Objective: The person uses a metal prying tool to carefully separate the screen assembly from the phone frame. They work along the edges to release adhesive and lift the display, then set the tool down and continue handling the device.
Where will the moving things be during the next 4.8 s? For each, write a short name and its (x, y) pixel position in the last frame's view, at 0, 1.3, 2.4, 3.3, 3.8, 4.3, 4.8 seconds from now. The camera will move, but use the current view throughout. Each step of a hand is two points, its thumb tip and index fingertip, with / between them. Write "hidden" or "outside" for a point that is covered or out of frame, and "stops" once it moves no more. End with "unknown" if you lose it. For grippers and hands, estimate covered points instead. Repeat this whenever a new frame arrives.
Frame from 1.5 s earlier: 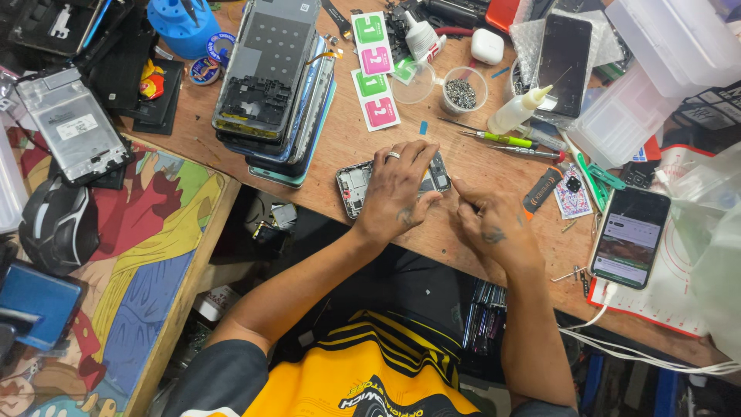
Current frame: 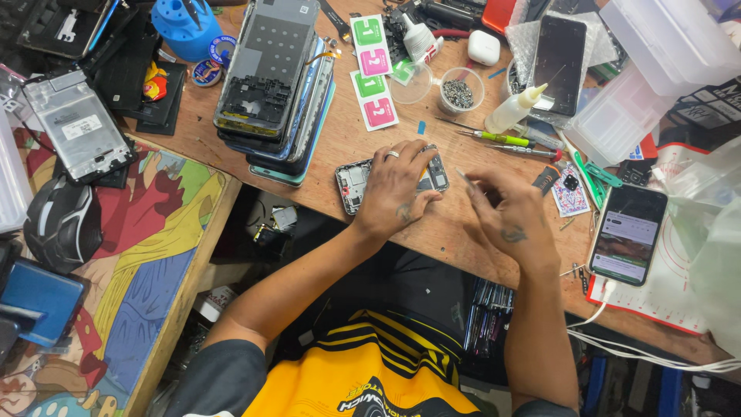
thin metal prying tool: (472, 185) (459, 198) (464, 200) (465, 200) (461, 193) (469, 194) (463, 191)
right hand: (469, 190)/(470, 176) (448, 195)/(452, 183) (454, 195)/(455, 182) (462, 200)/(459, 180) (454, 196)/(450, 175) (463, 195)/(459, 173) (455, 196)/(451, 177)

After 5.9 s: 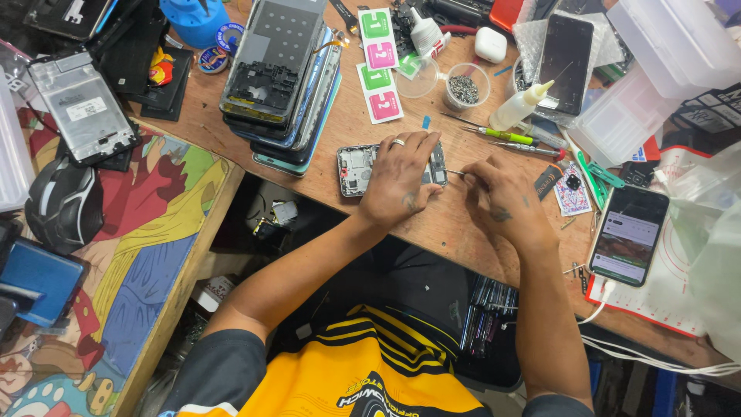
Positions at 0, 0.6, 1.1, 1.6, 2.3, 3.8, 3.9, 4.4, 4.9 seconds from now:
thin metal prying tool: (465, 175) (473, 171) (481, 189) (462, 197) (456, 199) (458, 196) (458, 196) (452, 195) (466, 177)
left hand: (440, 189)/(436, 130) (440, 190)/(438, 138) (457, 167)/(450, 168) (447, 193)/(444, 149) (439, 186)/(439, 140) stops
right hand: (473, 182)/(464, 172) (474, 180)/(468, 166) (484, 194)/(482, 183) (461, 206)/(460, 186) (451, 196)/(449, 182) (450, 194)/(451, 177) (448, 193)/(451, 177) (444, 189)/(445, 169) (462, 181)/(466, 157)

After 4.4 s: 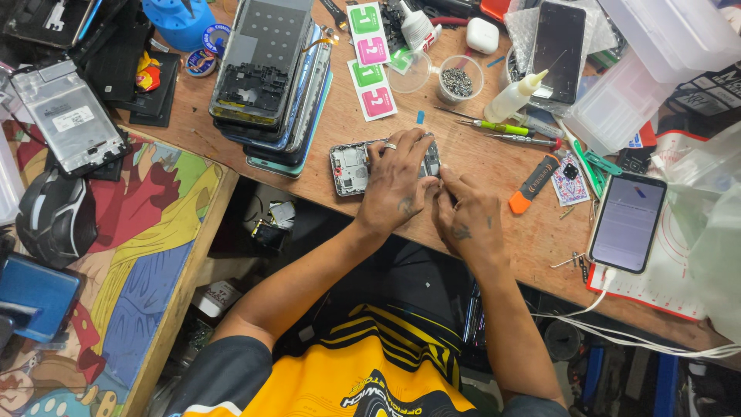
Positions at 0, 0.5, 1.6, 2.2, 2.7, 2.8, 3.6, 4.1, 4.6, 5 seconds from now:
thin metal prying tool: (448, 192) (462, 173) (466, 165) (478, 162) (443, 151) (440, 149) (439, 155) (446, 158) (467, 152) (452, 156)
left hand: (434, 181)/(428, 136) (435, 182)/(430, 138) (451, 147)/(437, 142) (428, 159)/(428, 133) (425, 167)/(425, 128) (425, 167)/(422, 125) stops
right hand: (440, 187)/(441, 167) (457, 179)/(461, 153) (462, 175)/(467, 153) (462, 164)/(464, 162) (442, 160)/(450, 160) (442, 160)/(450, 160) (441, 161)/(451, 158) (443, 160)/(449, 156) (456, 153)/(460, 158) (442, 159)/(449, 164)

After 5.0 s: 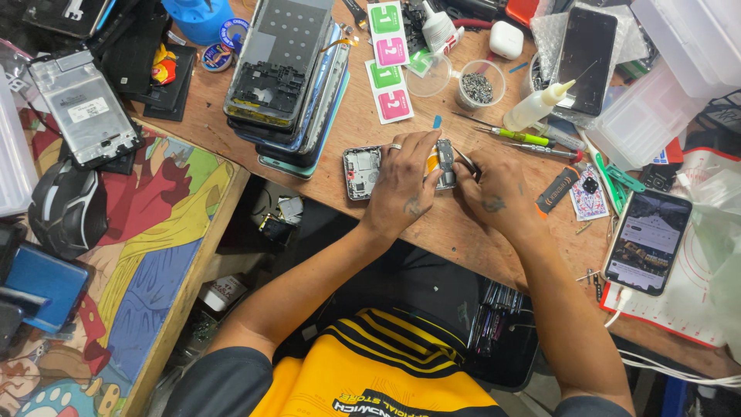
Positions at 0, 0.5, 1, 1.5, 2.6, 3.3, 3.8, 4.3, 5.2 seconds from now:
thin metal prying tool: (468, 162) (448, 164) (498, 158) (455, 193) (471, 204) (466, 206) (466, 207) (470, 206) (469, 200)
left hand: (440, 174)/(437, 129) (438, 175)/(435, 128) (433, 172)/(441, 141) (424, 172)/(441, 140) (445, 194)/(439, 138) (448, 194)/(439, 143) stops
right hand: (457, 166)/(465, 170) (452, 175)/(462, 166) (488, 158)/(493, 169) (447, 199)/(451, 167) (476, 211)/(476, 188) (460, 206)/(459, 197) (458, 203)/(460, 185) (461, 202)/(464, 184) (461, 196)/(459, 175)

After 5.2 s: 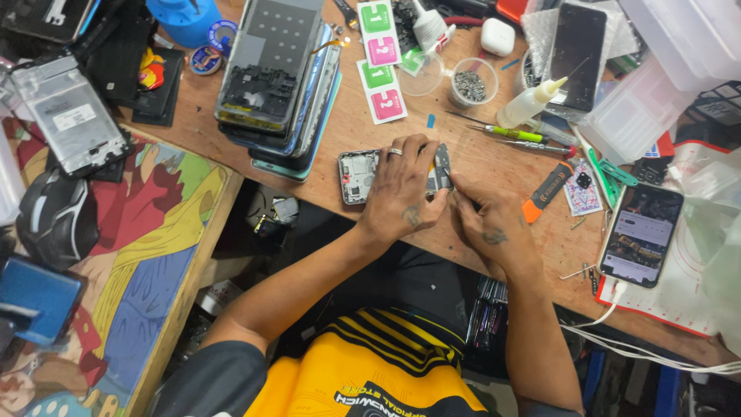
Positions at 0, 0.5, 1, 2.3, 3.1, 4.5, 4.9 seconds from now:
right hand: (456, 192)/(454, 171) (456, 200)/(456, 181) (458, 194)/(460, 172) (461, 211)/(460, 190) (463, 206)/(463, 186) (461, 198)/(469, 189) (466, 194)/(473, 184)

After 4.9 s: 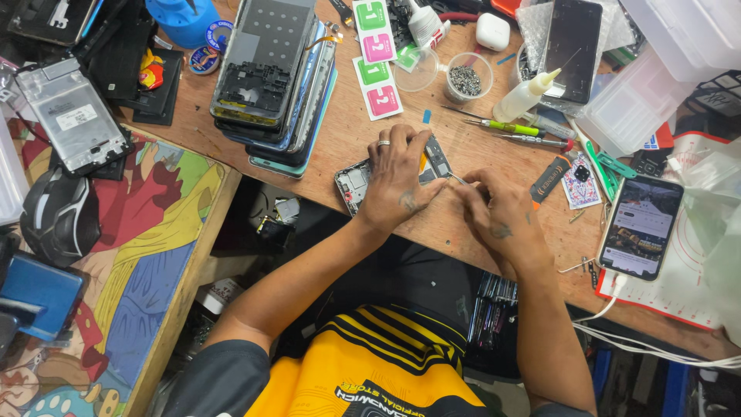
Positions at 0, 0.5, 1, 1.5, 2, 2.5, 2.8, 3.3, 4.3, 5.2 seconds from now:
thin metal prying tool: (467, 184) (467, 181) (475, 173) (480, 171) (488, 172) (452, 168) (441, 165) (466, 169) (472, 175) (458, 181)
left hand: (444, 186)/(428, 132) (444, 186)/(428, 132) (449, 185)/(439, 155) (444, 169)/(445, 167) (447, 154)/(449, 149) (423, 165)/(426, 142) (424, 166)/(425, 145) (423, 167)/(424, 147) (439, 170)/(429, 175) (442, 189)/(427, 134)
right hand: (462, 190)/(469, 180) (468, 185)/(467, 180) (474, 179)/(477, 168) (483, 177)/(485, 170) (475, 177)/(480, 171) (445, 173)/(455, 176) (446, 181)/(457, 178) (457, 173)/(467, 172) (472, 185)/(474, 167) (450, 186)/(451, 164)

